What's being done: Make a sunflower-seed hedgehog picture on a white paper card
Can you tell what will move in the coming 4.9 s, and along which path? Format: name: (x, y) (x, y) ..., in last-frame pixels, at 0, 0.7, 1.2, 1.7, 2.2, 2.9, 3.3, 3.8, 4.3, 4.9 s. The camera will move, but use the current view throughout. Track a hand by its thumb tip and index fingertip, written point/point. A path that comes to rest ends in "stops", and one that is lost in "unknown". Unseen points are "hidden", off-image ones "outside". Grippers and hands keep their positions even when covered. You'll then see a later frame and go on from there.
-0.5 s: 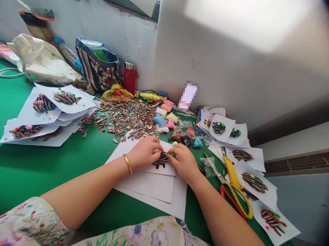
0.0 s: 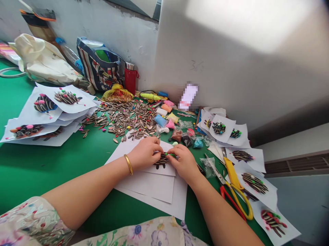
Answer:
small lump of green clay: hidden (173, 155) (171, 152) (170, 157) (169, 158) (169, 157) (171, 155) (175, 149) (176, 147) (174, 152)
left hand: (158, 152)/(163, 155) (158, 151)/(163, 153) (167, 155)/(168, 148) (169, 153)/(165, 156) (169, 157)/(170, 157) (168, 156)/(165, 158) (168, 154)/(167, 155) (166, 149)/(168, 147) (166, 148)/(163, 151) (163, 147)/(168, 144)
right hand: (168, 155)/(167, 154) (175, 151)/(173, 151) (174, 154)/(171, 153) (171, 156)/(169, 157) (170, 156)/(170, 160) (170, 157)/(172, 158) (170, 156)/(171, 155) (175, 150)/(177, 150) (176, 149)/(177, 148) (176, 153)/(175, 153)

